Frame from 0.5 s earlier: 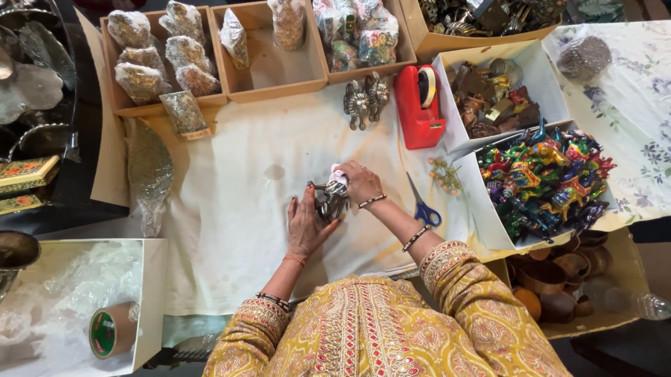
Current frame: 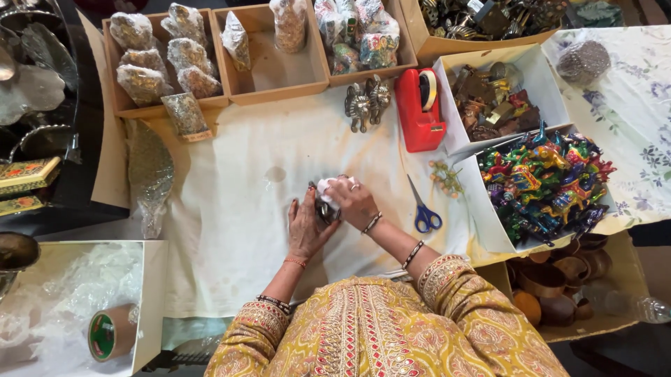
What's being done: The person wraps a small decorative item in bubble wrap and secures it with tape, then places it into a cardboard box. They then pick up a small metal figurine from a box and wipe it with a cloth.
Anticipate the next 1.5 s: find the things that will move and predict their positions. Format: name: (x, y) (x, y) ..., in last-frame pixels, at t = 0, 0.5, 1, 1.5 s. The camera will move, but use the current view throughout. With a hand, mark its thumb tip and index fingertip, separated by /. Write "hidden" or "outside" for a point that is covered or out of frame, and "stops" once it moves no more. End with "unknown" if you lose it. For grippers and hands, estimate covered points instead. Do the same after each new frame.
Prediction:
small white wiping cloth: (328, 190) (346, 174) (341, 179) (327, 183)
right hand: (335, 198)/(326, 190) (356, 181)/(349, 171) (347, 186)/(343, 176) (331, 184)/(327, 174)

